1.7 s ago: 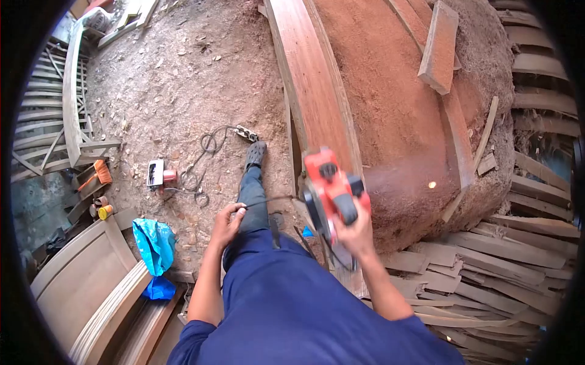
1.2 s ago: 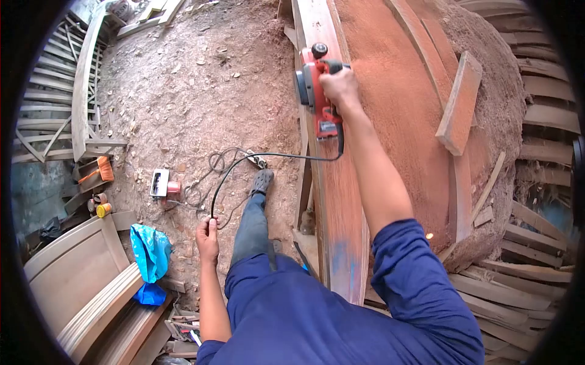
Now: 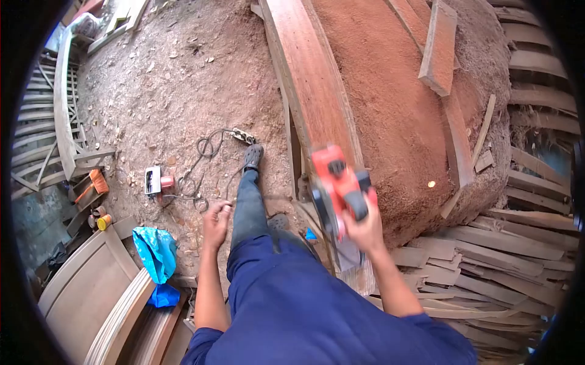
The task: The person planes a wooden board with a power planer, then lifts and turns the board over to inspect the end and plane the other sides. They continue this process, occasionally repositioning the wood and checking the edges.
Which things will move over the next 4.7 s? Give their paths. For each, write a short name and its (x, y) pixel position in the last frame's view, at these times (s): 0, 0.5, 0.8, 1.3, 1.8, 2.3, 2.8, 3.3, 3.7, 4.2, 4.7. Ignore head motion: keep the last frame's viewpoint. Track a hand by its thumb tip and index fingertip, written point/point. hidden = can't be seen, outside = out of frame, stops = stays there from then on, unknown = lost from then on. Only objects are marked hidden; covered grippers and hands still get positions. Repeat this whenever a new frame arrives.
red electric planer: (339, 192) (327, 130) (305, 49) (302, 16) (362, 205) (340, 108) (301, 4) outside (344, 112) (367, 211) (338, 94)
black power cord: (270, 198) (277, 158) (257, 114) (259, 90) (307, 203) (293, 139) (255, 71) (256, 66) (289, 142) (319, 206) (287, 129)
left hand: (226, 207)/(229, 205) (219, 200)/(223, 198) (205, 181)/(209, 178) (207, 173)/(210, 171) (256, 201)/(257, 199) (224, 179)/(228, 178) (208, 142)/(212, 142) (205, 144)/(210, 143) (216, 178)/(220, 175) (266, 213)/(267, 210) (218, 172)/(223, 170)
right hand: (345, 211)/(349, 197) (337, 132)/(340, 120) (308, 36)/(310, 35) outside (369, 225)/(373, 213) (351, 111)/(353, 101) outside outside (354, 109)/(353, 99) (373, 226)/(378, 219) (344, 90)/(347, 83)

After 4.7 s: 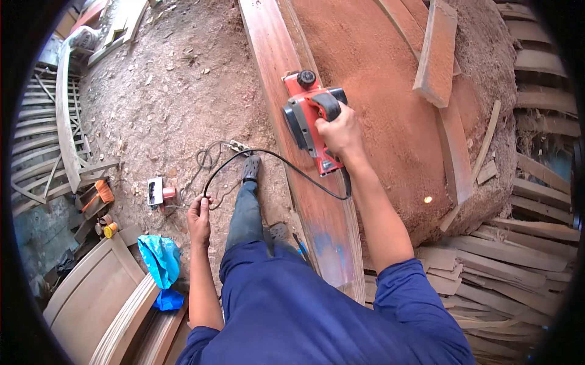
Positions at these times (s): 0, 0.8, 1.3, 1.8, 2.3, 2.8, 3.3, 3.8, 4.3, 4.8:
red electric planer: (314, 122) outside (281, 28) (328, 217) (277, 53) outside (322, 155) (338, 222) (305, 102) (285, 36)
black power cord: (270, 153) (230, 61) (237, 102) (284, 223) (237, 124) (234, 82) (268, 182) (291, 228) (257, 153) (245, 107)
left hand: (204, 199)/(209, 197) (188, 140)/(192, 138) (184, 175)/(189, 173) (226, 227)/(228, 225) (189, 193)/(193, 190) (198, 174)/(202, 173) (200, 206)/(204, 203) (234, 229)/(237, 227) (197, 207)/(201, 204) (188, 177)/(192, 175)
right hand: (319, 118)/(324, 108) outside (284, 13)/(282, 13) (333, 237)/(339, 226) (281, 41)/(284, 42) outside (333, 158)/(333, 144) (344, 240)/(351, 229) (311, 93)/(313, 86) (290, 22)/(293, 30)

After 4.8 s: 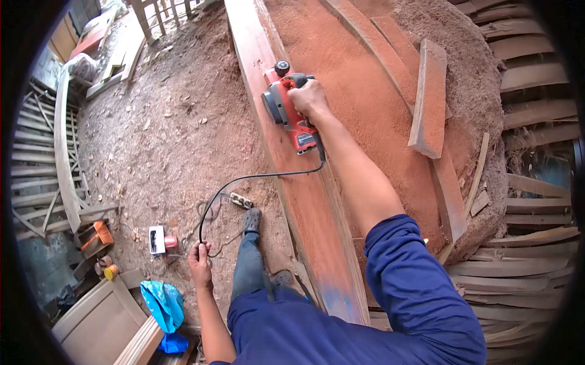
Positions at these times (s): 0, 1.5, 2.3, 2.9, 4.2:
red electric planer: (290, 107) (342, 301) (291, 130) (358, 319) (301, 97)
black power cord: (251, 176) (289, 290) (245, 190) (305, 304) (222, 205)
left hand: (201, 245)/(205, 242) (254, 298)/(255, 295) (208, 275)/(211, 270) (275, 305)/(276, 301) (207, 251)/(216, 250)
right hand: (294, 92)/(298, 100) (347, 321)/(350, 310) (288, 113)/(292, 120) (362, 331)/(367, 323) (308, 92)/(308, 90)

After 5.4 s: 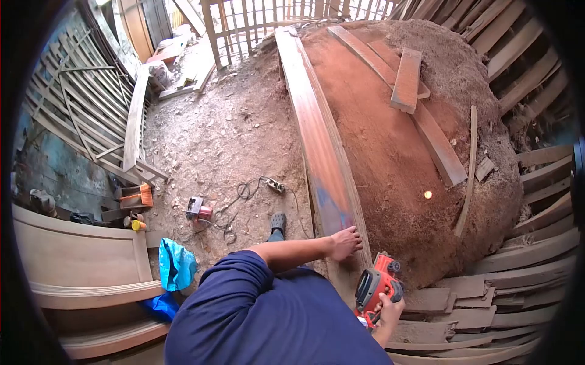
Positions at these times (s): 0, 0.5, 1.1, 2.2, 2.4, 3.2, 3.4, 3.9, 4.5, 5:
red electric planer: (378, 287) (372, 288) (366, 283) (361, 283) (362, 282) (358, 279) (358, 276) (357, 277) (358, 280) (379, 290)
long reddish wooden board: (316, 137) (309, 139) (305, 138) (252, 80) (247, 77) (295, 80) (319, 79) (333, 77) (336, 112) (325, 145)
left hand: (351, 257)/(356, 247) (340, 264)/(351, 248) (322, 240)/(318, 239) (277, 136)/(270, 95) (273, 129)/(256, 89) (300, 133)/(308, 111) (311, 133)/(321, 119) (327, 134)/(335, 119) (335, 197)/(347, 183) (327, 249)/(315, 248)
right hand: (381, 295)/(387, 290) (374, 296)/(382, 290) (367, 294)/(373, 289) (361, 292)/(366, 289) (358, 293)/(365, 288) (357, 294)/(367, 284) (357, 293)/(366, 286) (357, 293)/(365, 286) (360, 296)/(367, 290) (379, 301)/(388, 295)

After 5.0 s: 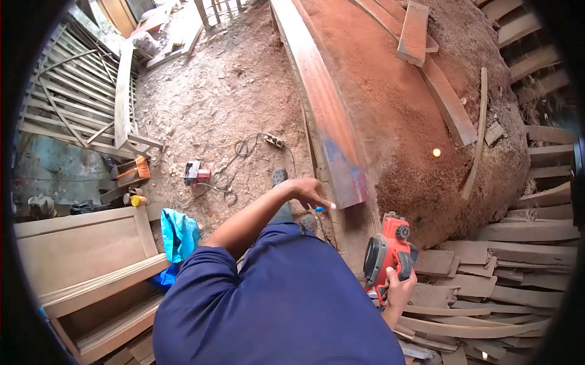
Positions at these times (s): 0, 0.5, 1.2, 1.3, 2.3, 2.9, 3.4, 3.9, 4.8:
red electric planer: (389, 255) (376, 195) (323, 128) (312, 100) (311, 97) (300, 76) (285, 22) (288, 31) (320, 92)
black power cord: (294, 169) (365, 268) (304, 191) (298, 165) (285, 154) (285, 129) (269, 71) (267, 89) (300, 136)
left hand: (333, 210)/(320, 208) (340, 262)/(338, 261) (265, 184)/(262, 188) (257, 163)/(255, 170) (241, 162)/(242, 165) (239, 150)/(241, 155) (240, 114)/(242, 117) (226, 128)/(229, 132) (247, 145)/(248, 147)
right hand: (389, 268)/(398, 262) (384, 224)/(391, 214) (326, 130)/(331, 126) (316, 98)/(321, 95) (314, 99)/(317, 94) (303, 74)/(305, 69) (283, 11)/(285, 14) (285, 23)/(285, 24) (322, 97)/(326, 93)

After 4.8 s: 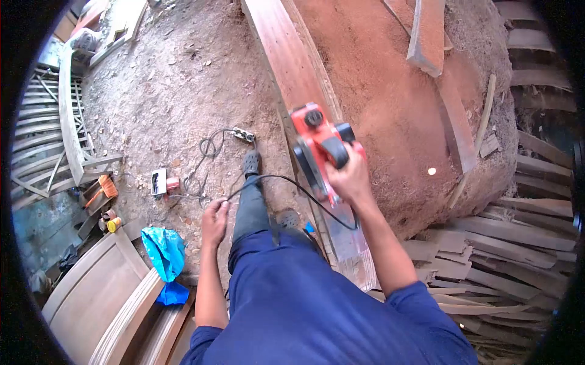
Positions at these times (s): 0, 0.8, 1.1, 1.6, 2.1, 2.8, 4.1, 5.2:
red electric planer: (324, 151) (293, 78) (335, 217) (286, 88) outside (355, 234) (357, 219) outside
black power cord: (288, 180) (257, 147) (278, 219) (261, 144) (234, 77) (301, 229) (315, 226) (241, 38)
left hand: (227, 205)/(228, 203) (207, 203)/(210, 201) (242, 217)/(241, 215) (210, 191)/(214, 191) (200, 159)/(204, 159) (265, 217)/(264, 215) (267, 221)/(266, 218) (208, 110)/(212, 111)
right hand: (327, 162)/(331, 151) (288, 62)/(291, 58) (339, 237)/(345, 223) (292, 83)/(292, 74) outside (359, 254)/(366, 240) (362, 239)/(369, 225) outside

